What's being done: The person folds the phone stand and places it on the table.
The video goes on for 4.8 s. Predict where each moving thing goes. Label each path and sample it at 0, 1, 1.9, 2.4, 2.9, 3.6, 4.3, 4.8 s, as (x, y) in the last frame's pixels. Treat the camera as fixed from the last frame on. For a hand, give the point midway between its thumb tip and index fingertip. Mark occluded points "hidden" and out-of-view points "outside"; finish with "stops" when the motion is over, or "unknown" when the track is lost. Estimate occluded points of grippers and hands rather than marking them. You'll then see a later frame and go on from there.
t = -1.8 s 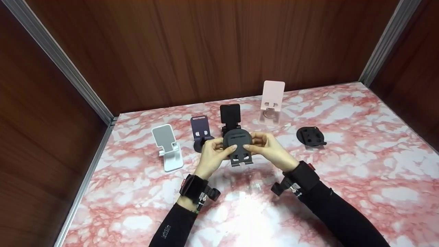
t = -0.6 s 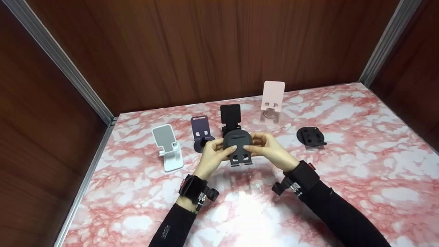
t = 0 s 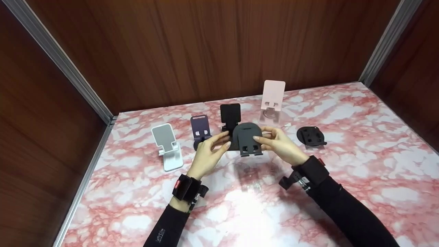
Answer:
dark gray round-base phone stand: (248, 139) (269, 130) (282, 135) (281, 136) stops
left hand: (233, 135) (222, 137) (221, 139) stops
right hand: (256, 135) (276, 125) (291, 125) (290, 129) (291, 132) (284, 119) (287, 107) (288, 100)

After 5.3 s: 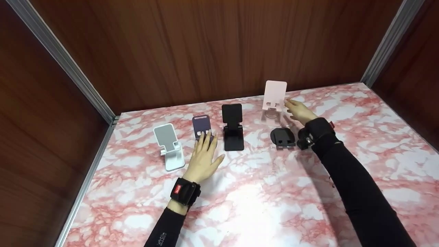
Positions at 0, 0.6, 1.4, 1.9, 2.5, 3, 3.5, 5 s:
pink phone stand: (274, 102) (274, 101) (276, 102) (272, 100) (255, 119) (246, 130) (245, 133) (242, 136)
left hand: (224, 143) (227, 145) (227, 148) (227, 147) (236, 139) (241, 146) (240, 146) (232, 138)

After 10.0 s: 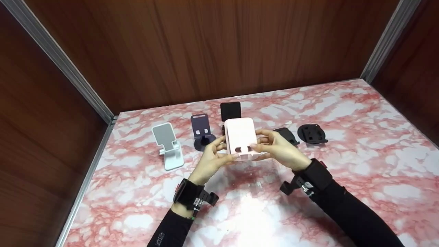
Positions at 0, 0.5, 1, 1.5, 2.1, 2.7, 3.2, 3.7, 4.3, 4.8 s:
pink phone stand: (241, 139) (241, 138) (253, 128) (270, 105) (273, 106) (274, 112) stops
left hand: (236, 143) (235, 143) (243, 142) (240, 147) (242, 154) (242, 157) (241, 159) stops
right hand: (252, 140) (254, 139) (268, 127) (284, 104) (282, 103) (286, 106) (286, 105) (285, 102) (284, 137) (283, 141)

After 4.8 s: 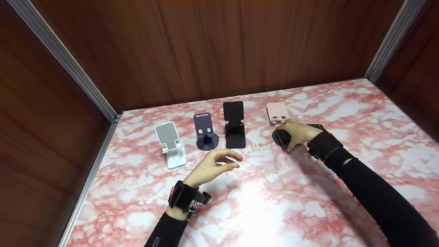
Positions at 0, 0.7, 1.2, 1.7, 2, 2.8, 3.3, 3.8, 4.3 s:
black rectangular phone stand: (234, 125) (234, 125) (234, 125) (234, 125) (234, 125) (238, 126) (241, 126) (249, 136) (253, 142)
left hand: (244, 160) (238, 153) (225, 138) (220, 138) (219, 140) (220, 141) (224, 141) (235, 145) (245, 158)
right hand: (286, 140) (271, 124) (257, 118) (249, 115) (247, 112) (249, 114) (253, 113) (263, 123) (266, 128)

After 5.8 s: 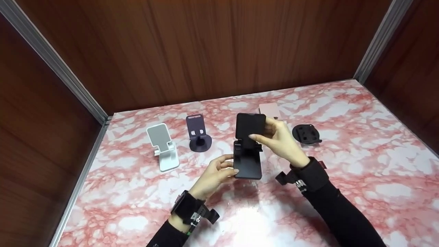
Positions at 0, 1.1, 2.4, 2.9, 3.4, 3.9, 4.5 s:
black rectangular phone stand: (248, 146) (249, 149) (241, 152) (230, 142) stops
left hand: (242, 161) (242, 163) (234, 151) (227, 145) stops
right hand: (254, 128) (255, 129) (245, 144) (249, 128) (243, 138) (244, 140) (244, 142)

